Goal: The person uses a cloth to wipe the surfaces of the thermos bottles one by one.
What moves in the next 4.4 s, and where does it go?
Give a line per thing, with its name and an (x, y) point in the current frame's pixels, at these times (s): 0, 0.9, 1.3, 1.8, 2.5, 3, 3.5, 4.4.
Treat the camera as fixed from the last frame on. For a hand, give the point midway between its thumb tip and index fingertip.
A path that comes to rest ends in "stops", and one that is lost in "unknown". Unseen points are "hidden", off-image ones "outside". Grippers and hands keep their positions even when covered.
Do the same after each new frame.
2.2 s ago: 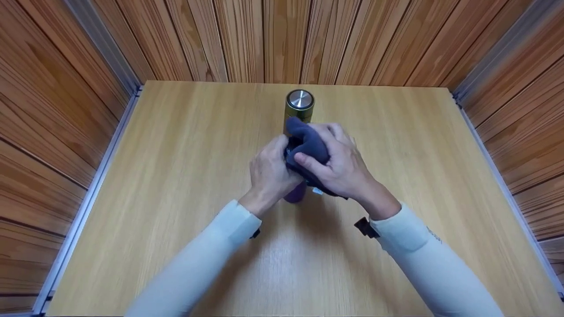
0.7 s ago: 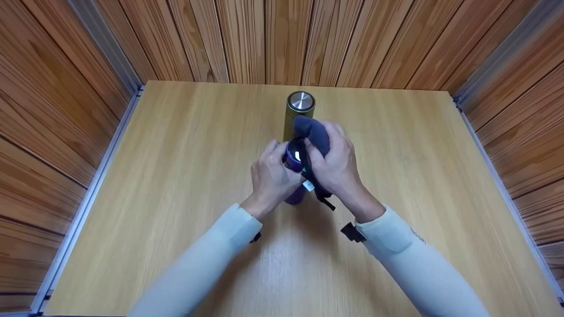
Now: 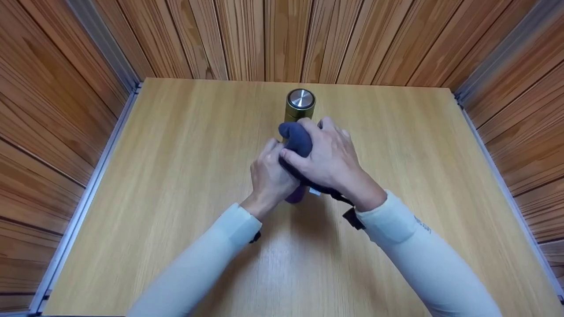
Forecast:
purple thermos bottle: (295, 186) (296, 177) (295, 184) (296, 189) (296, 185) (295, 178) (296, 175) (283, 163)
dark gray and green cloth: (300, 154) (310, 154) (307, 152) (291, 149) (296, 158) (307, 156) (322, 159) (317, 169)
left hand: (304, 158) (305, 158) (301, 159) (303, 156) (306, 153) (300, 158) (306, 156) (280, 148)
right hand: (294, 140) (307, 128) (304, 139) (289, 145) (286, 138) (300, 126) (317, 125) (311, 149)

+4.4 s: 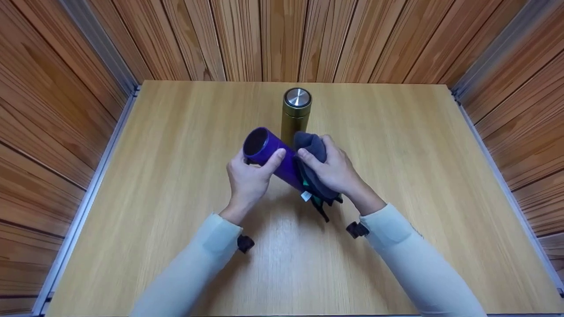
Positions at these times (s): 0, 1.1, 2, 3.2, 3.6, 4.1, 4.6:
purple thermos bottle: (281, 162) (271, 155) (277, 155) (267, 154) (270, 157) (274, 151) (277, 152)
dark gray and green cloth: (315, 167) (322, 169) (320, 181) (320, 175) (319, 183) (308, 188) (310, 189)
left hand: (278, 147) (248, 139) (247, 140) (242, 137) (245, 139) stops
right hand: (309, 147) (329, 150) (338, 149) (325, 152) (324, 152) (328, 151) (326, 161)

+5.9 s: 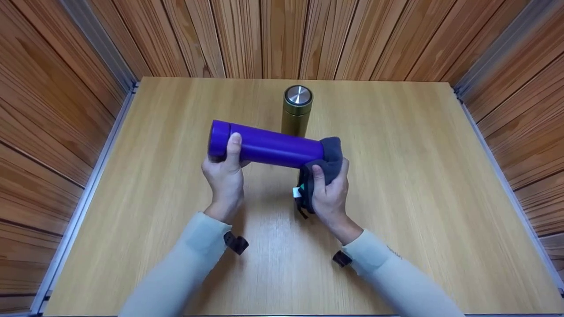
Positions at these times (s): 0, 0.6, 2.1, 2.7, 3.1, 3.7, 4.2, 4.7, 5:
purple thermos bottle: (267, 147) (253, 147) (221, 141) (223, 139) (223, 138) stops
dark gray and green cloth: (321, 171) (321, 172) (334, 172) (337, 172) (338, 172) (340, 174) (343, 175) stops
left hand: (237, 136) (224, 133) (223, 124) (226, 122) (227, 120) (226, 121) (227, 127) (267, 138) (276, 130)
right hand: (325, 161) (327, 164) (343, 161) (345, 161) (346, 161) (349, 164) (351, 165) stops

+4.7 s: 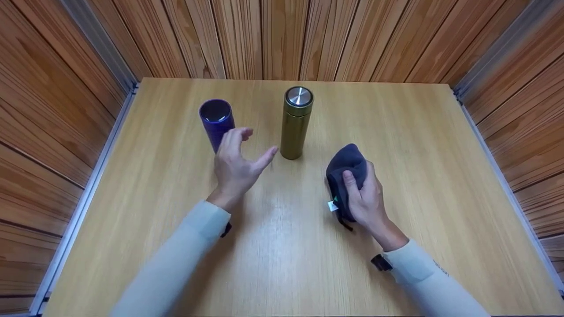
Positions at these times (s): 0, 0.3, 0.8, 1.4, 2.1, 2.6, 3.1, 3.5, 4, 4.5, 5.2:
gold thermos bottle with silver lid: (295, 123) (295, 123) (295, 123) (295, 123) (295, 124) (295, 128) (293, 141) (293, 149) (293, 159) stops
dark gray and green cloth: (345, 178) (346, 178) (346, 177) (347, 177) (348, 177) (348, 176) (349, 175) (349, 175) (346, 173) (336, 171) (314, 170)
left hand: (268, 139) (277, 131) (288, 119) (297, 106) (303, 101) (308, 109) (306, 121) (305, 130) (306, 142) stops
right hand: (353, 167) (354, 168) (355, 168) (357, 167) (358, 167) (359, 166) (359, 166) (359, 165) (358, 164) (347, 162) (322, 154)

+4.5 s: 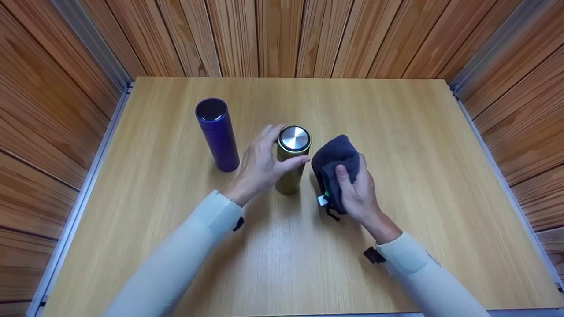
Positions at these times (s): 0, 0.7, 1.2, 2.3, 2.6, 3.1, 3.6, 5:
dark gray and green cloth: (334, 169) (312, 169) (308, 169) (305, 175) (306, 172) (308, 169) (309, 172) (307, 176)
right hand: (345, 160) (320, 152) (315, 146) (313, 156) (314, 151) (316, 146) (317, 148) (313, 156)

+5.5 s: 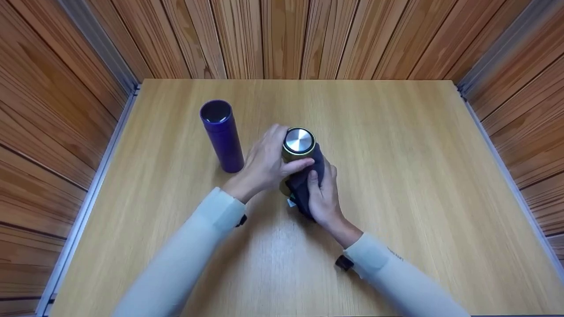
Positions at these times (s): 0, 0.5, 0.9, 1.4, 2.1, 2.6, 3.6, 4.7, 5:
dark gray and green cloth: (306, 182) (306, 180) (308, 184) (303, 189) (302, 193) (313, 191) (319, 156) (315, 160) (317, 155)
right hand: (318, 161) (319, 155) (319, 161) (315, 171) (307, 180) (315, 175) (316, 132) (311, 137) (316, 132)

